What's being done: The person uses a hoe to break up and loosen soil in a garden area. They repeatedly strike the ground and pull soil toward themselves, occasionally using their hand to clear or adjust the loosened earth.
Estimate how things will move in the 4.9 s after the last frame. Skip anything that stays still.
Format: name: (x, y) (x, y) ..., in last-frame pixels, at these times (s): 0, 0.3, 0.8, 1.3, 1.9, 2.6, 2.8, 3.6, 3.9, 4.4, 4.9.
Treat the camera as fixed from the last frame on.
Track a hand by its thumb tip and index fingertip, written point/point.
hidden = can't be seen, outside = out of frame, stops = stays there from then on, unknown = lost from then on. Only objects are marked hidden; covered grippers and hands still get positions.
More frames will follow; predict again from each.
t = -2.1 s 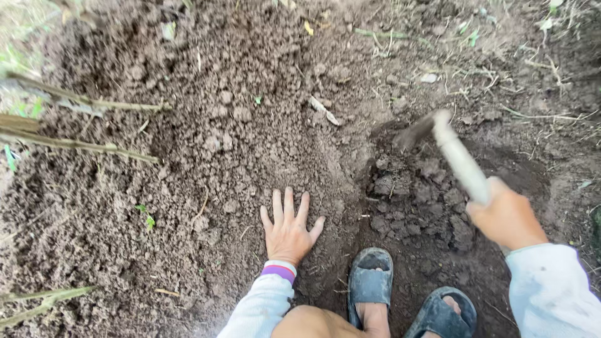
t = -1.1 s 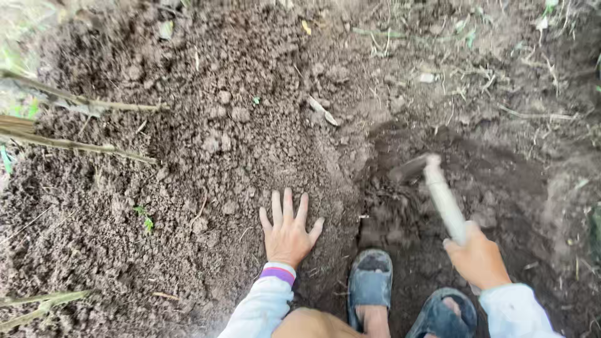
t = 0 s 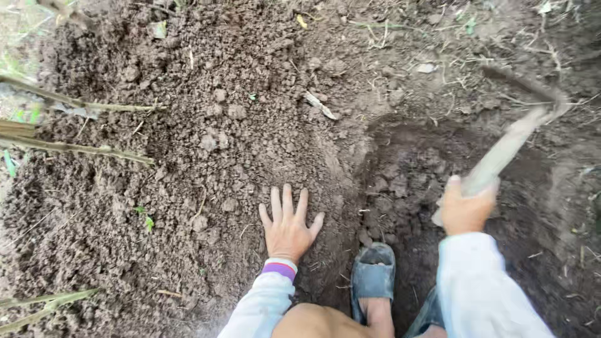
small hand hoe with wooden handle: (504, 150) (452, 187) (458, 193) (465, 169) (440, 191) (483, 175) (415, 197) (567, 198) (512, 202) (576, 212) (575, 216)
right hand: (456, 190)/(471, 189) (443, 222)/(462, 219) (435, 227)/(448, 224) (431, 211)/(443, 211) (443, 208)/(462, 210) (443, 208)/(450, 217) (405, 223)/(417, 228) (495, 213)/(500, 221) (473, 228)/(480, 238) (500, 232)/(512, 243) (515, 247)/(523, 257)

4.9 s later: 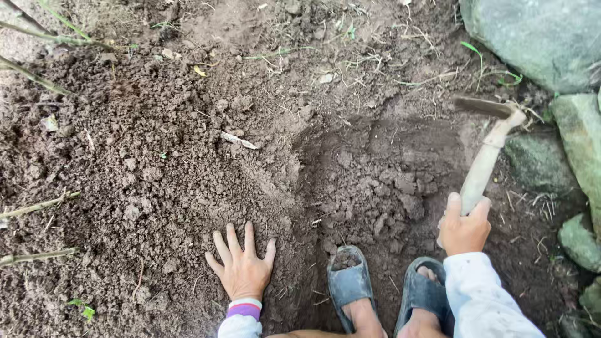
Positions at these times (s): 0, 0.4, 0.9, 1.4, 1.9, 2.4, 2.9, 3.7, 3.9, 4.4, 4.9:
small hand hoe with wooden handle: (486, 158) (439, 140) (447, 153) (432, 162) (427, 161) (418, 204) (426, 206) (415, 204) (415, 204) (419, 194) (439, 199)
left hand: (272, 239)/(248, 222) (272, 239)/(247, 222) (271, 240)/(247, 222) (270, 238)/(247, 222) (272, 237)/(247, 220) (271, 237)/(246, 220) (270, 239)/(245, 221) (271, 235)/(246, 217) (272, 238)/(247, 222) (269, 236)/(244, 219) (262, 233)/(239, 215)
right hand: (455, 200)/(467, 206) (431, 182)/(447, 185) (433, 187)/(451, 191) (432, 184)/(445, 190) (425, 183)/(443, 187) (419, 243)/(434, 247) (420, 228)/(426, 237) (382, 244)/(379, 228) (456, 80)/(469, 68) (400, 218)/(409, 220) (421, 205)/(438, 208)

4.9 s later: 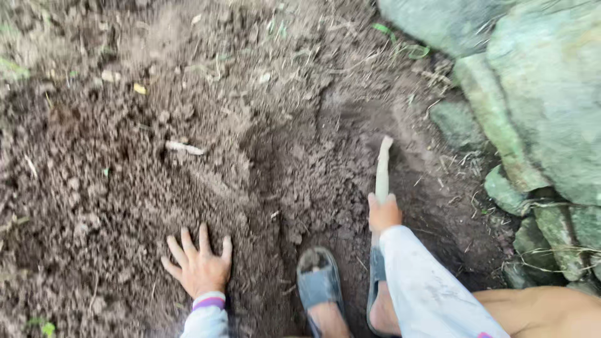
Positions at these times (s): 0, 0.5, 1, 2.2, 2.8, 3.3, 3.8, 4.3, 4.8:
small hand hoe with wooden handle: (382, 177) (382, 157) (402, 160) (375, 176) (358, 219) (299, 233) (126, 273) outside (372, 171)
left hand: (227, 239)/(202, 225) (228, 239)/(204, 227) (230, 241)/(207, 227) (313, 248)/(289, 236) (301, 213)/(318, 217) (296, 196)/(306, 185) outside/(1, 307) (229, 281)/(248, 249) (303, 242)/(321, 243)
right hand: (370, 186)/(387, 186) (379, 169)/(382, 181) (405, 170)/(397, 184) (375, 192)/(373, 198) (354, 236)/(350, 247) unknown

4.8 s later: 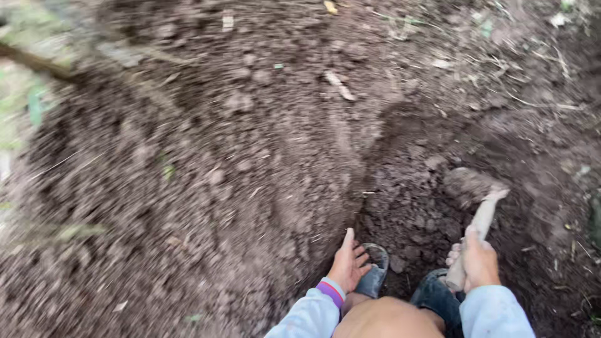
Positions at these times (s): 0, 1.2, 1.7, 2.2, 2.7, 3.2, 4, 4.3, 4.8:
small hand hoe with wooden handle: (483, 218) hidden (56, 231) (512, 59) (487, 213) (457, 210) (452, 223) (473, 233) (516, 252)
left hand: (350, 232)/(357, 243) (397, 171)/(399, 146) (43, 333)/(92, 219) (371, 234)/(397, 236) (357, 243)/(359, 257) (361, 230)/(369, 247) (425, 209)/(397, 178) (146, 235)/(243, 109) (208, 274)/(254, 226)

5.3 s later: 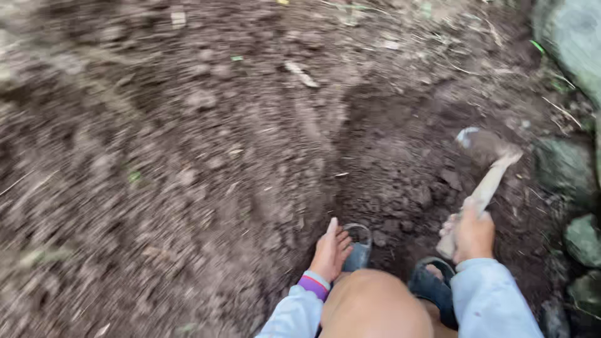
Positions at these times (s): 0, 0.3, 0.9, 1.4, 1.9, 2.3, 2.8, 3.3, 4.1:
small hand hoe with wooden handle: (486, 186) (405, 220) (409, 224) (408, 200) (400, 214) (412, 207) (428, 196) (448, 183) (376, 215)
left hand: (334, 219)/(342, 227) (344, 218)/(354, 233) (344, 205)/(346, 227) (350, 199)/(355, 218) (353, 175)/(374, 173) (214, 138)/(257, 69) (225, 258)/(258, 219) (338, 206)/(345, 212) (340, 180)/(351, 180)
right hand: (466, 193)/(458, 205) (387, 230)/(386, 238) (396, 229)/(391, 239) (401, 217)/(397, 228) (399, 238)/(396, 247) (329, 156)/(335, 162) outside/(89, 300) (439, 186)/(431, 198) (371, 232)/(369, 241)

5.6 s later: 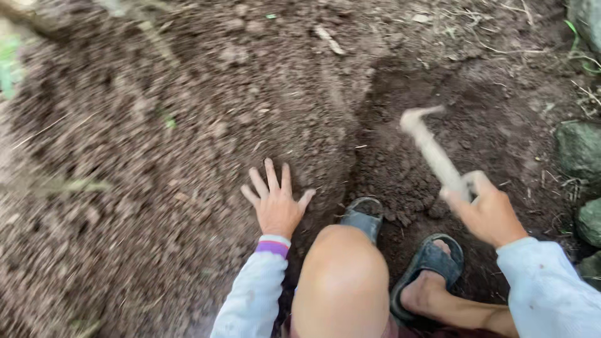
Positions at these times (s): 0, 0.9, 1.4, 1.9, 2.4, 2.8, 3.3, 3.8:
small hand hoe with wooden handle: (436, 158) (431, 159) (419, 143) (457, 131) (449, 176) (399, 233) (421, 204) (454, 177)
right hand: (448, 193)/(459, 188) (452, 164)/(458, 158) (443, 155)/(445, 169) (479, 149)/(486, 162) (466, 198)/(484, 197) (406, 239)/(413, 223) (433, 214)/(442, 211) (467, 187)/(486, 188)

